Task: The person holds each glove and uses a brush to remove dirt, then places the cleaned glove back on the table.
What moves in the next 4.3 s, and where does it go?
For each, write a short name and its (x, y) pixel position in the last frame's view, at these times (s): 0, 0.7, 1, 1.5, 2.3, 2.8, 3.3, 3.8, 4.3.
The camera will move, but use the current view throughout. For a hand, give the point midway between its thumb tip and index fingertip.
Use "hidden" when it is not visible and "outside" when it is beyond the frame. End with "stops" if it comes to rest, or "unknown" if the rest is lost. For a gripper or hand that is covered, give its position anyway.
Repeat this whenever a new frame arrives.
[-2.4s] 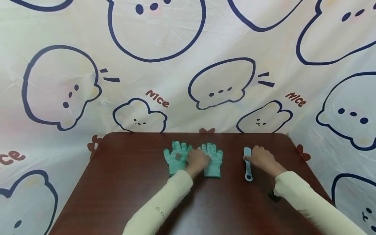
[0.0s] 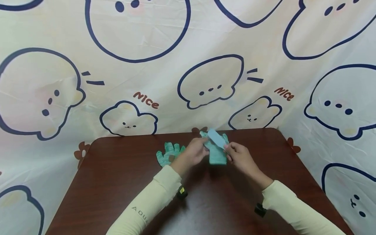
mint green glove: (216, 151) (215, 145) (217, 150) (216, 145) (215, 147) (214, 141) (213, 142) (212, 143) (210, 138)
light blue brush: (221, 143) (234, 141) (221, 143) (229, 141) (220, 143) (229, 139) (224, 138) (222, 141) (236, 135)
right hand: (222, 149) (232, 145) (222, 148) (228, 145) (221, 149) (230, 144) (224, 144) (223, 147) (233, 140)

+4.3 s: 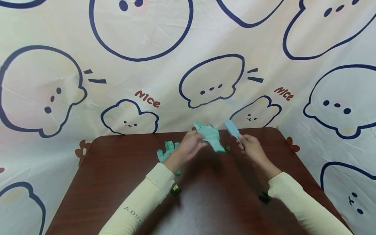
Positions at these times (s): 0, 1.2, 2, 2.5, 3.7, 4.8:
light blue brush: (236, 134) (237, 133) (225, 139) (233, 135) (236, 135) (237, 133)
right hand: (234, 139) (234, 138) (227, 145) (232, 140) (234, 140) (236, 137)

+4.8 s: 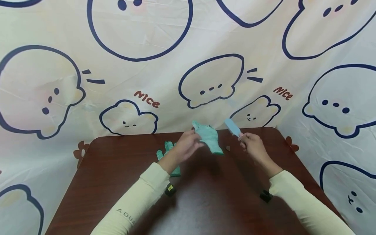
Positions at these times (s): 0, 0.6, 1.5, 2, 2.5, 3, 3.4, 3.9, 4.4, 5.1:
light blue brush: (237, 133) (219, 139) (220, 136) (220, 135) (230, 132) (221, 135) (224, 135) (235, 132) (221, 137) (226, 135)
left hand: (195, 133) (201, 132) (202, 132) (200, 131) (197, 132) (203, 134) (204, 135) (195, 138) (202, 139) (199, 138)
right hand: (236, 137) (220, 145) (220, 141) (222, 140) (228, 137) (221, 141) (225, 141) (232, 137) (222, 142) (227, 141)

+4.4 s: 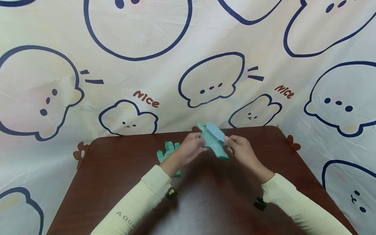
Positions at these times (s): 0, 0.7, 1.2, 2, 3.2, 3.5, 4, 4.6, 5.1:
light blue brush: (222, 137) (227, 135) (225, 135) (222, 136) (222, 136) (227, 134) (233, 131) (224, 136) (235, 132)
right hand: (222, 142) (228, 141) (227, 141) (223, 141) (224, 142) (228, 139) (231, 136) (226, 141) (234, 136)

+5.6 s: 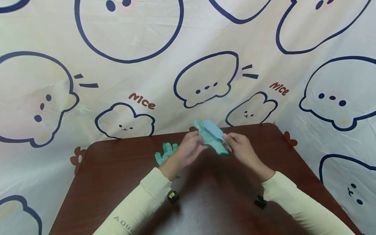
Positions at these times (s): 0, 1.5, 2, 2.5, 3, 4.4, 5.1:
light blue brush: (220, 135) (229, 132) (225, 134) (219, 136) (232, 132) (226, 133) (225, 135)
right hand: (222, 141) (230, 136) (226, 138) (221, 141) (232, 137) (227, 138) (228, 140)

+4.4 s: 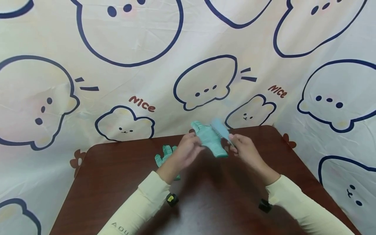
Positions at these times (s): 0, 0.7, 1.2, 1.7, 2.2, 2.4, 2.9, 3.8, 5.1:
mint green glove: (210, 138) (212, 140) (208, 138) (208, 139) (203, 138) (207, 140) (208, 143) (213, 139) (210, 147)
light blue brush: (226, 134) (224, 137) (230, 134) (222, 139) (235, 130) (232, 130) (229, 127) (227, 136) (238, 129)
left hand: (198, 136) (202, 136) (194, 136) (196, 136) (192, 135) (196, 137) (201, 137) (206, 138) (201, 137)
right hand: (227, 140) (227, 142) (230, 140) (224, 144) (234, 136) (228, 137) (221, 138) (215, 134) (228, 134)

